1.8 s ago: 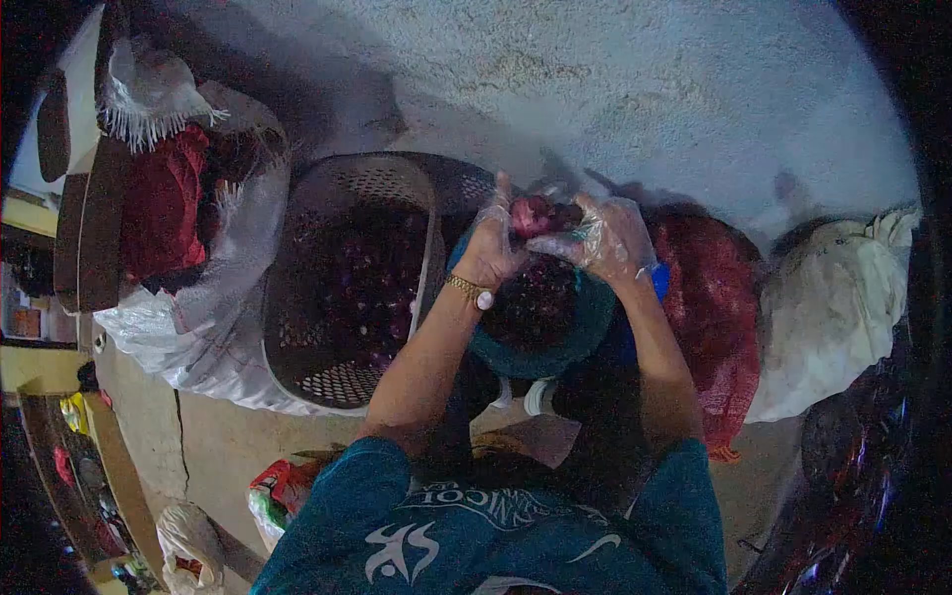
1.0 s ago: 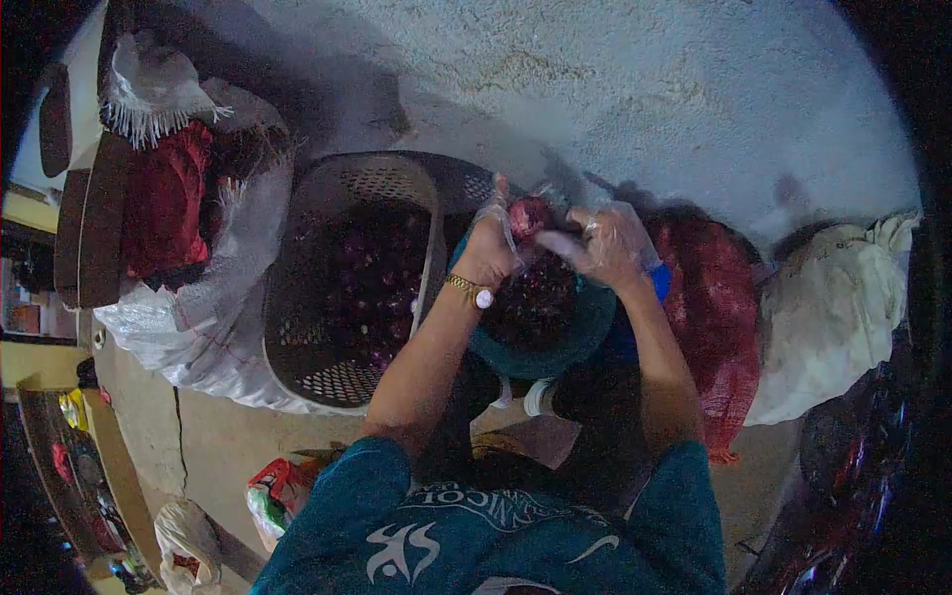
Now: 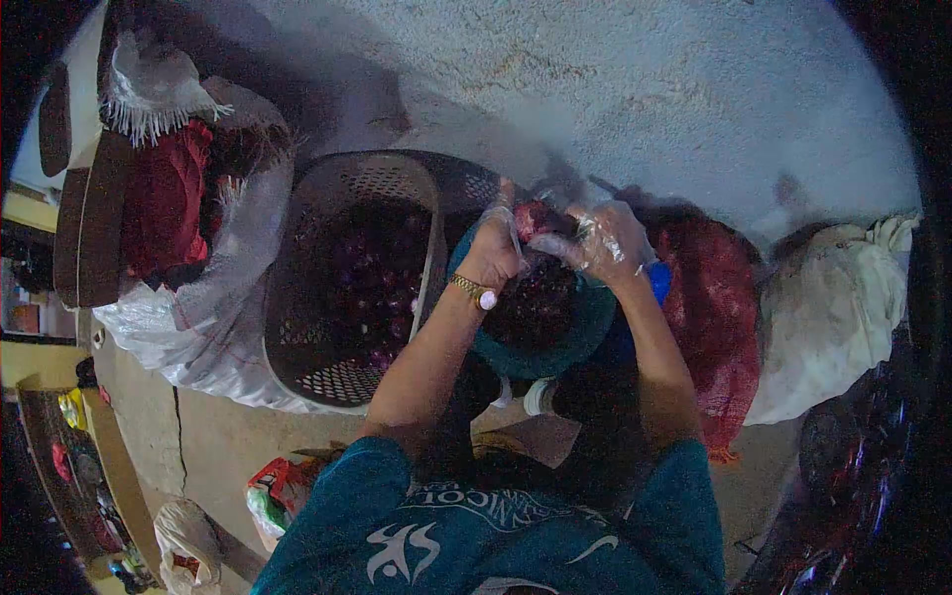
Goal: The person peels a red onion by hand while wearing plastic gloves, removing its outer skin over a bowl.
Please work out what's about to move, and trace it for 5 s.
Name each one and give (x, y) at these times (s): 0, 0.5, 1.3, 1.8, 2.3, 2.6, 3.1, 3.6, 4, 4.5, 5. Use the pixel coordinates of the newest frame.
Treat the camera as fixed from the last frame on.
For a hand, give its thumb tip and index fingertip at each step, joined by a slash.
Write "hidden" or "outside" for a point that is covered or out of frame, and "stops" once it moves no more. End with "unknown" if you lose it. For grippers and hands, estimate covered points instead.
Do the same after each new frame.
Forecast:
small dark knife: (567, 225) (566, 237) (588, 238) (579, 230) (574, 219) (579, 225) (578, 223) (579, 233) (561, 264) (581, 221) (590, 220)
left hand: (506, 181)/(554, 197) (507, 178)/(557, 198) (507, 182)/(552, 191) (486, 177)/(532, 189) (513, 183)/(563, 207) (516, 180)/(554, 208) (516, 181)/(568, 202) (516, 179)/(559, 206) (497, 171)/(546, 193) (516, 183)/(536, 207) (532, 194)/(554, 206)
right hand: (542, 246)/(573, 213) (540, 252)/(569, 233) (572, 261)/(598, 239) (570, 246)/(603, 216) (557, 253)/(583, 206) (551, 262)/(590, 212) (555, 251)/(594, 216) (554, 244)/(585, 224) (544, 291)/(573, 257) (558, 248)/(598, 210) (567, 240)/(599, 204)

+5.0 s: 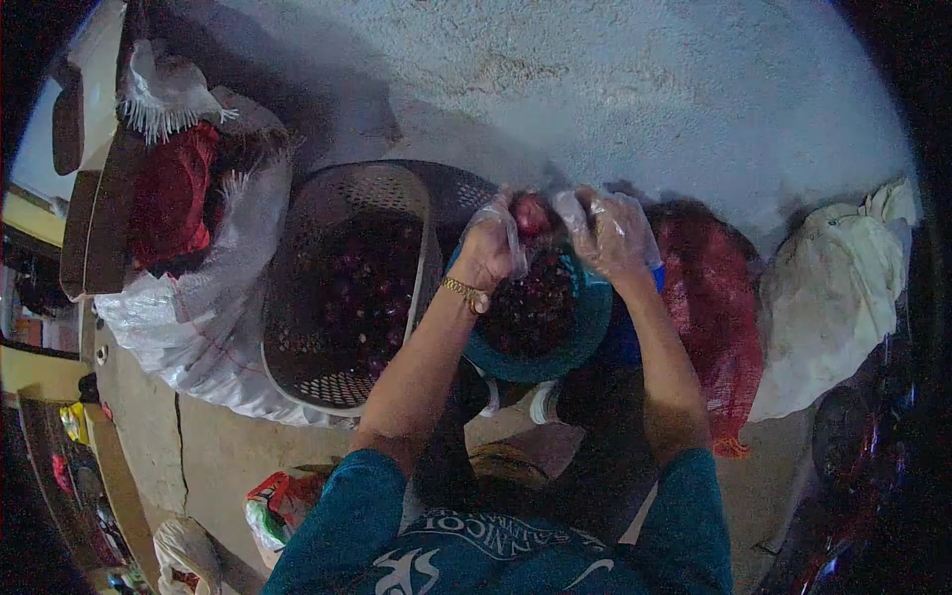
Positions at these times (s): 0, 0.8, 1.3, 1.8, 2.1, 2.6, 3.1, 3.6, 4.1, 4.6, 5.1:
red onion: (531, 213) (539, 206) (538, 209) (536, 207) (535, 210) (526, 208) (541, 195) (543, 203) (544, 203) (523, 196) (520, 205)
small dark knife: (573, 208) (564, 206) (563, 206) (563, 212) (563, 225) (567, 209) (581, 200) (574, 200) (572, 210) (558, 237) (563, 215)
left hand: (515, 186)/(536, 195) (508, 174)/(544, 186) (508, 173)/(544, 186) (505, 172)/(546, 184) (503, 176)/(541, 190) (488, 174)/(529, 184) (519, 172)/(552, 183) (518, 170)/(553, 188) (519, 168)/(542, 198) (492, 163)/(530, 190) (499, 182)/(527, 176)
right hand: (553, 229)/(581, 193) (540, 238)/(574, 196) (543, 241)/(577, 200) (548, 233)/(575, 204) (539, 237)/(567, 223) (552, 238)/(587, 202) (554, 234)/(590, 198) (549, 233)/(589, 193) (548, 228)/(576, 200) (535, 257)/(563, 226) (543, 239)/(582, 217)

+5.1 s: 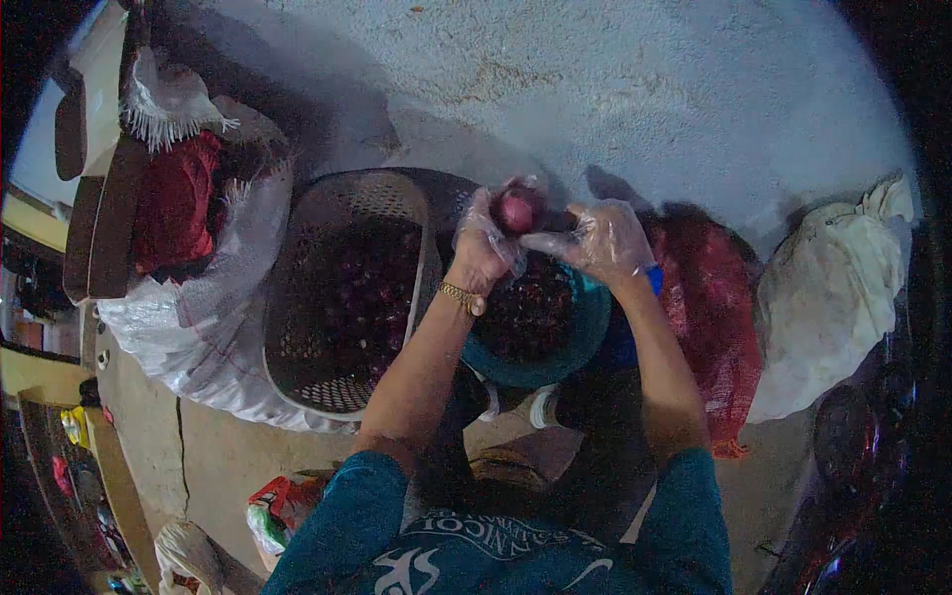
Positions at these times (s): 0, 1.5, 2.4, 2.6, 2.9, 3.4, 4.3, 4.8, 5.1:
small dark knife: (558, 220) (561, 218) (564, 222) (558, 227) (553, 239) (552, 217) (556, 218) (549, 236) (565, 233)
left hand: (495, 188)/(522, 182) (488, 180)/(524, 184) (499, 174)/(537, 187) (484, 179)/(526, 190) (470, 173)/(505, 187) (472, 174)/(518, 185) (474, 173)/(519, 187) (471, 174)/(522, 183) (456, 175)/(504, 180)
right hand: (538, 244)/(577, 221) (534, 225)/(558, 228) (538, 230)/(555, 217) (529, 238)/(553, 230) (525, 256)/(549, 238) (521, 231)/(541, 208) (530, 220)/(547, 215) (523, 251)/(537, 237) (530, 247)/(551, 237)

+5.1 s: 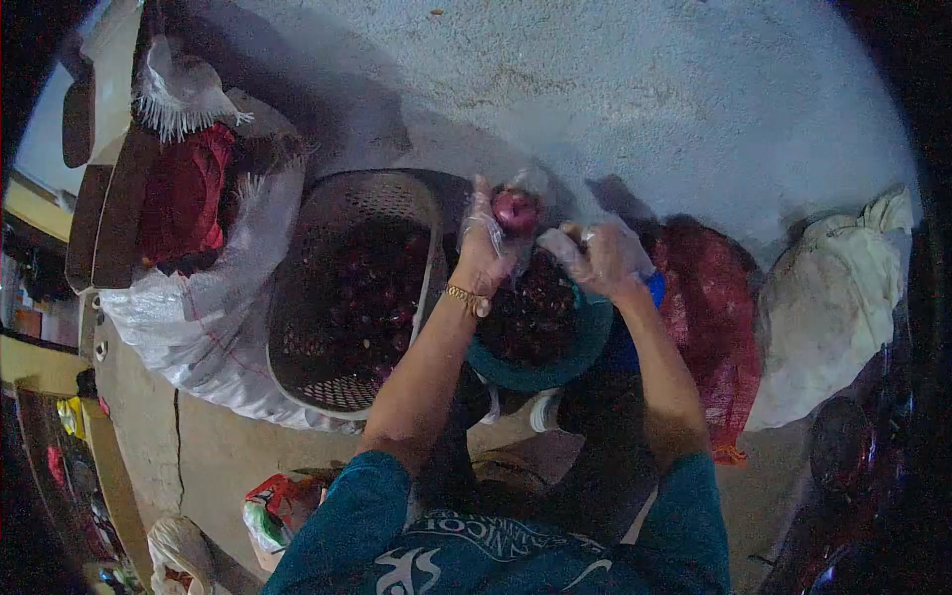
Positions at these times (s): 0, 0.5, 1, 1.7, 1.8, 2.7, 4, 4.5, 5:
red onion: (515, 211) (532, 223) (532, 224) (532, 227) (533, 227) (523, 213) (537, 214) stops
small dark knife: (574, 238) (566, 224) (564, 226) (564, 235) (566, 236) (560, 235) (563, 219) (563, 219) (564, 229)
left hand: (469, 177)/(516, 184) (501, 182)/(541, 200) (497, 183)/(537, 203) (499, 182)/(544, 202) (496, 182)/(542, 202) (489, 189)/(528, 191) (501, 176)/(542, 191) (504, 178)/(542, 194) (504, 179)/(535, 195)
right hand: (540, 251)/(561, 242) (539, 254)/(569, 216) (536, 253)/(558, 216) (544, 243)/(559, 228) (544, 244)/(563, 230) (539, 259)/(568, 229) (540, 241)/(570, 216) (534, 236)/(567, 217) (544, 234)/(554, 232)

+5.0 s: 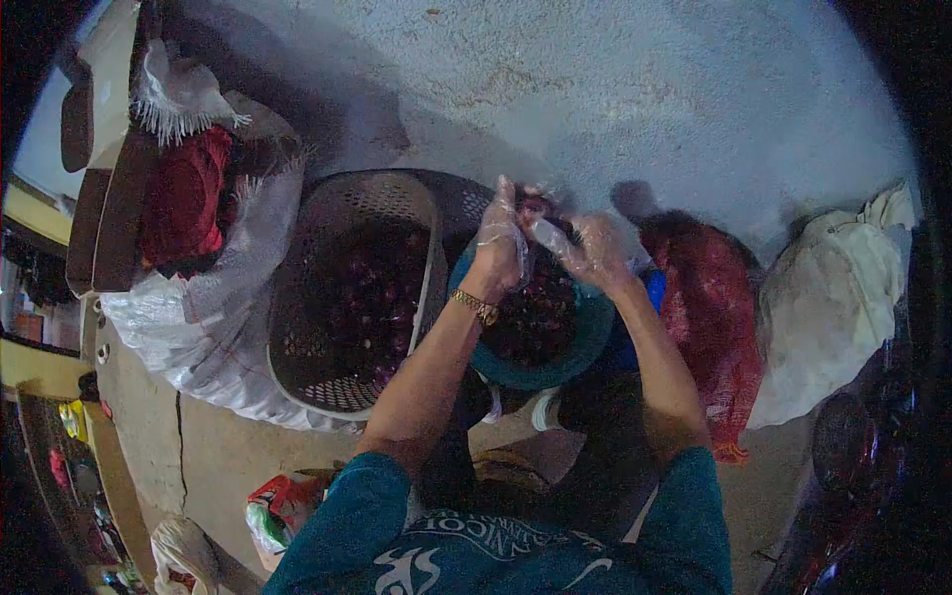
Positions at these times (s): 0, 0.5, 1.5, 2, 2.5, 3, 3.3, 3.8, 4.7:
small dark knife: (564, 228) (569, 220) (552, 256) (567, 216) (568, 216) (564, 236) (559, 245) (566, 217) (568, 225)
left hand: (503, 177)/(534, 194) (505, 176)/(544, 199) (497, 177)/(536, 202) (510, 180)/(548, 204) (513, 183)/(547, 200) (506, 176)/(526, 206) (488, 169)/(521, 193) (487, 171)/(526, 191) (518, 182)/(558, 212)
right hand: (544, 233)/(553, 231) (545, 247)/(575, 214) (536, 281)/(563, 258) (546, 242)/(582, 209) (544, 235)/(575, 206) (539, 250)/(565, 233) (539, 261)/(566, 245) (549, 245)/(586, 209) (556, 246)/(577, 214)

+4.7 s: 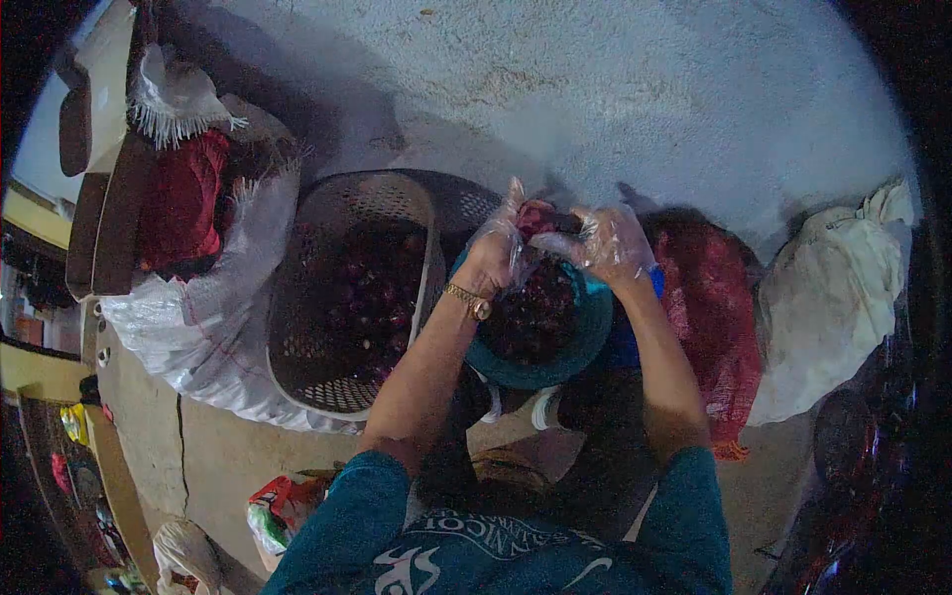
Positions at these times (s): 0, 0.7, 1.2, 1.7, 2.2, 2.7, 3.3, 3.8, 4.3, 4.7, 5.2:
small dark knife: (565, 223) (560, 227) (566, 219) (563, 222) (564, 220) (564, 220) (565, 227) (557, 247) (566, 216) (563, 219) (554, 253)
left hand: (514, 181)/(554, 211) (491, 175)/(536, 200) (500, 188)/(545, 205) (501, 187)/(546, 204) (497, 178)/(548, 198) (511, 178)/(558, 204) (513, 181)/(557, 208) (490, 177)/(521, 203) (501, 182)/(546, 206) (507, 181)/(559, 207) (487, 174)/(531, 204)
right hand: (553, 245)/(574, 212) (539, 253)/(570, 219) (548, 247)/(583, 214) (548, 241)/(573, 212) (544, 242)/(578, 210) (548, 244)/(572, 204) (548, 241)/(569, 216) (539, 278)/(567, 250) (547, 239)/(579, 203) (546, 240)/(579, 214) (540, 273)/(568, 250)

